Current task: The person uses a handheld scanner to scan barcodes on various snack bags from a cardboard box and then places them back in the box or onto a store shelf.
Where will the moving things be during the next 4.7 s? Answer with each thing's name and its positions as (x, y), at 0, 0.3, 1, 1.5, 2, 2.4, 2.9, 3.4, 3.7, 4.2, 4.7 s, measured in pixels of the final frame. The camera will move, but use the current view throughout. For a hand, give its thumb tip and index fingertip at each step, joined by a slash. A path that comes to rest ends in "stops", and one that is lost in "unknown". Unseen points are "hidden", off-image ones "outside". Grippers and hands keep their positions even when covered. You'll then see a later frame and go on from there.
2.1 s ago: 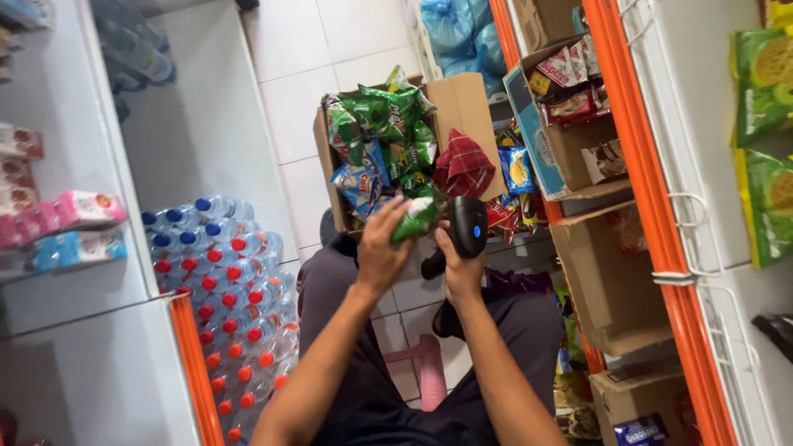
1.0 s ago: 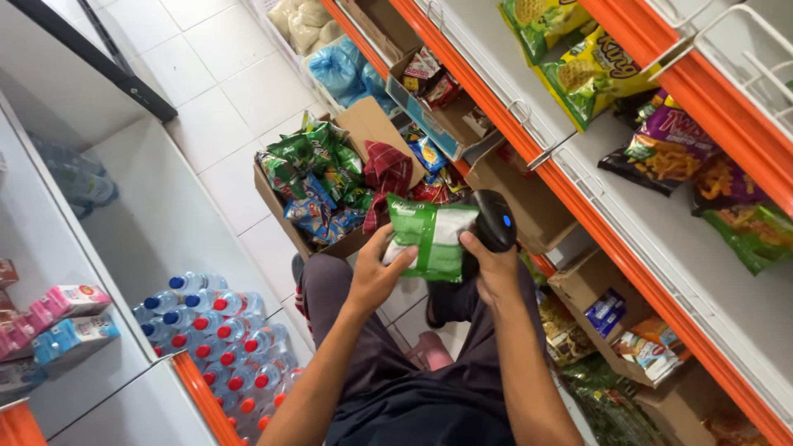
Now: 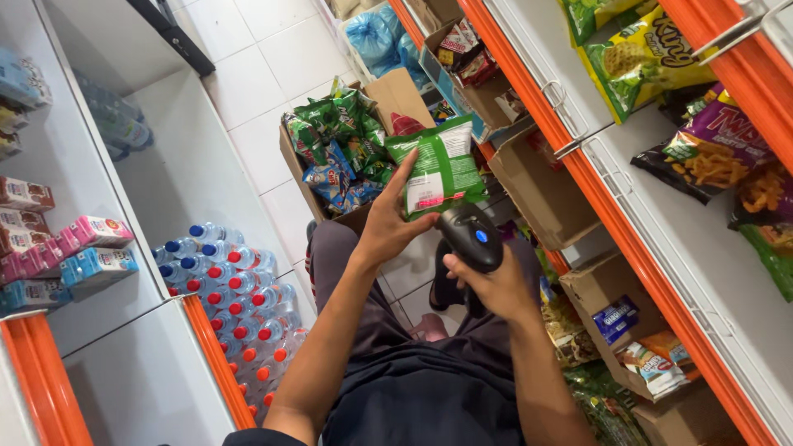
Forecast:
black handheld barcode scanner: (471, 238) (458, 246) (530, 207) (523, 233) (577, 253) (770, 345) outside outside outside (478, 201) (392, 200)
green Zakzaku snack bag: (436, 167) (443, 168) (454, 211) (463, 196) (514, 215) (749, 261) outside outside outside hidden hidden
left hand: (440, 218)/(415, 150) (449, 216)/(423, 148) (432, 224)/(425, 183) (463, 225)/(449, 187) (489, 217)/(499, 214) (669, 252)/(686, 204) outside outside outside (429, 206)/(427, 189) (342, 166)/(329, 153)
right hand: (449, 262)/(453, 251) (434, 270)/(442, 263) (480, 221)/(499, 201) (482, 235)/(498, 216) (531, 266)/(559, 239) (688, 326)/(746, 309) outside outside outside (452, 218)/(455, 197) (383, 215)/(388, 210)

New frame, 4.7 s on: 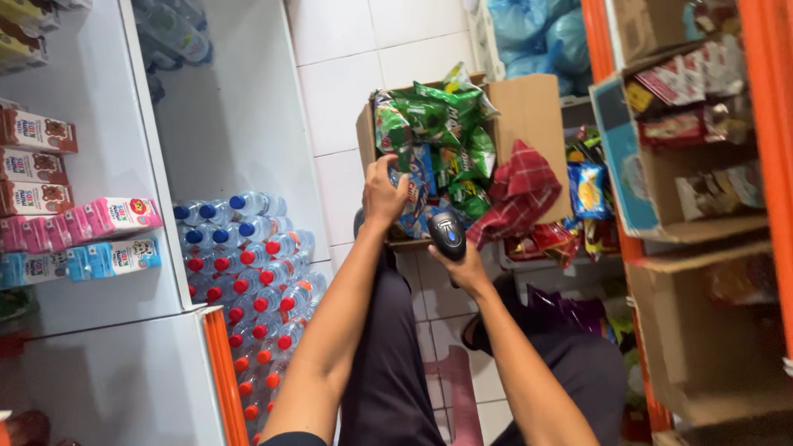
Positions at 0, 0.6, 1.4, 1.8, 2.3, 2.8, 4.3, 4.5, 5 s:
black handheld barcode scanner: (447, 234) (457, 225) (511, 254) (543, 329) (551, 369) (566, 380) (504, 400) (501, 407) (571, 387)
light green Kuda Mass snack bag: (392, 126) (393, 114) (427, 303) (440, 400) outside outside (507, 373) (506, 374) (493, 416)
left hand: (405, 176)/(395, 157) (418, 149)/(398, 133) (397, 274)/(356, 218) (418, 326)/(412, 292) (466, 412)/(461, 359) (473, 397)/(474, 382) (451, 328)/(455, 327) (446, 327)/(450, 332) (426, 351)/(432, 347)
right hand: (432, 250)/(438, 242) (438, 233)/(454, 221) (471, 270)/(484, 255) (490, 340)/(505, 319) (506, 394)/(527, 361) (523, 412)/(537, 384) (467, 417)/(466, 396) (468, 422)/(471, 396) (547, 393)/(534, 358)

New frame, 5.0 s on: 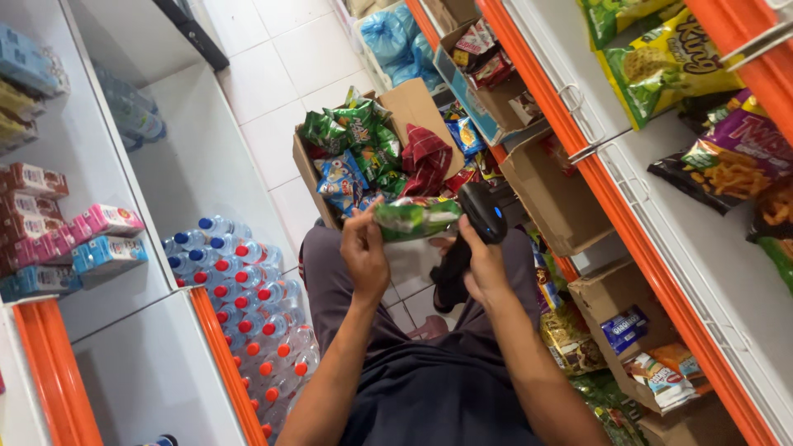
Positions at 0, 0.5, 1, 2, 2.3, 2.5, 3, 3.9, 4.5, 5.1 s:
black handheld barcode scanner: (482, 213) (537, 229) (733, 321) outside outside outside outside (422, 193) (434, 181) (454, 178)
light green Kuda Mass snack bag: (416, 219) (464, 212) (698, 247) outside outside outside outside hidden hidden hidden
green Zakzaku snack bag: (391, 181) (391, 181) (391, 181) (391, 181) (391, 181) (391, 181) (391, 181) (391, 181) (416, 168) (413, 191)
left hand: (372, 221)/(377, 220) (403, 225)/(419, 213) (645, 264)/(673, 191) outside outside outside (775, 305)/outside (389, 183)/(379, 168) (407, 154)/(407, 132) (388, 192)/(373, 182)
right hand: (465, 220)/(455, 210) (483, 248)/(501, 230) (666, 306)/(700, 293) outside outside outside (784, 339)/outside (412, 206)/(415, 207) (420, 187)/(423, 186) (443, 182)/(438, 177)

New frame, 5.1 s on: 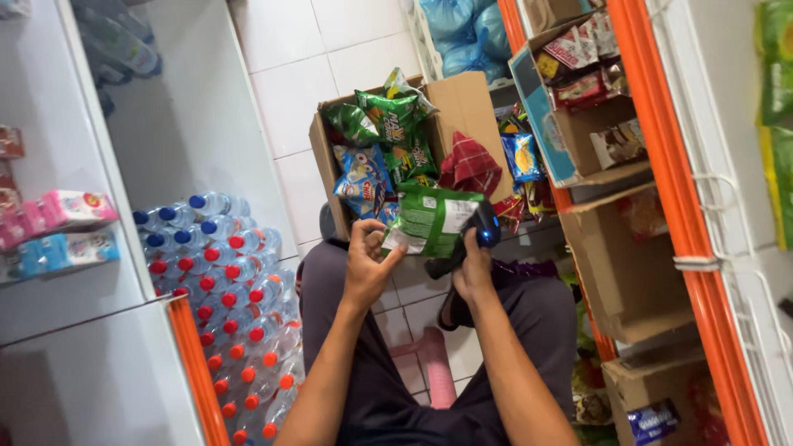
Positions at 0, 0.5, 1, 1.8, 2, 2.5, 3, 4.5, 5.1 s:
black handheld barcode scanner: (483, 225) (498, 299) (508, 347) (473, 368) (471, 380) (530, 367) (597, 420) hidden outside
green Zakzaku snack bag: (432, 222) (427, 317) (424, 348) (411, 316) (412, 315) (437, 359) (522, 393) hidden hidden
left hand: (404, 244)/(389, 225) (418, 338)/(409, 301) (424, 358)/(416, 326) (402, 306)/(391, 297) (405, 308)/(392, 297) (433, 364)/(413, 345) (474, 413)/(464, 350) unknown
right hand: (470, 228)/(465, 216) (453, 324)/(468, 290) (465, 350)/(478, 343) (443, 387)/(455, 382) (440, 400)/(453, 391) (496, 373)/(494, 356) (537, 422)/(574, 390) unknown

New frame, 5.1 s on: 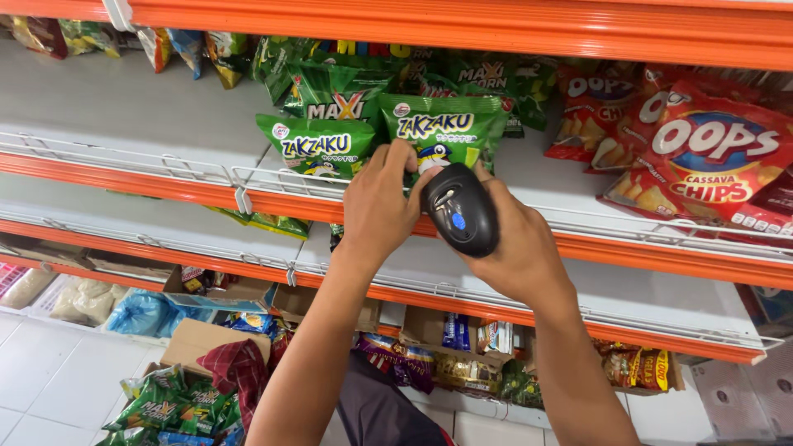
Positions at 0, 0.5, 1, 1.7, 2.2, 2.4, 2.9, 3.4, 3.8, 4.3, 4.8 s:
black handheld barcode scanner: (461, 209) (464, 201) (456, 204) (275, 361) (241, 415) (245, 409) (254, 412) (248, 400) (235, 369) (290, 374) (275, 377)
green Zakzaku snack bag: (126, 439) (126, 439) (126, 439) (126, 439) (126, 439) (126, 439) (126, 439) (138, 433) (172, 424) (239, 440) outside
open cardboard box of snacks: (186, 403) (186, 403) (186, 403) (186, 403) (184, 411) (187, 400) (205, 401) (209, 427) stops
left hand: (436, 169)/(411, 165) (427, 179)/(409, 165) (426, 179)/(414, 161) (236, 388)/(233, 381) (266, 440)/(253, 436) (260, 430)/(250, 432) (258, 423)/(258, 427) (178, 415)/(159, 424) outside outside/(222, 444) outside
right hand: (448, 234)/(477, 179) (443, 229)/(474, 174) (444, 229)/(469, 181) (266, 390)/(274, 374) (242, 432)/(239, 416) (252, 421)/(243, 405) (261, 423)/(256, 412) (247, 418)/(255, 415) (226, 394)/(227, 389) (277, 414)/(272, 390) (257, 409)/(253, 391)

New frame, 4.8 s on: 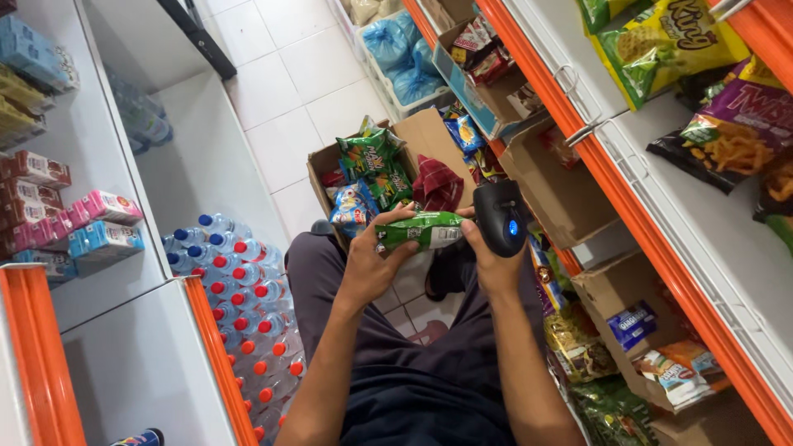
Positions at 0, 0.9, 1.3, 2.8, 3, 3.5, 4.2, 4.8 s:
black handheld barcode scanner: (499, 217) (439, 246) (429, 250) outside outside outside outside outside
green Zakzaku snack bag: (421, 230) (376, 207) (375, 207) outside outside outside outside outside
left hand: (419, 246)/(411, 214) (374, 202)/(366, 202) (372, 204)/(365, 203) (730, 199)/(746, 110) outside outside outside outside
right hand: (464, 225)/(472, 209) (416, 260)/(427, 251) (405, 264)/(416, 251) (756, 288)/outside outside outside outside (785, 222)/outside

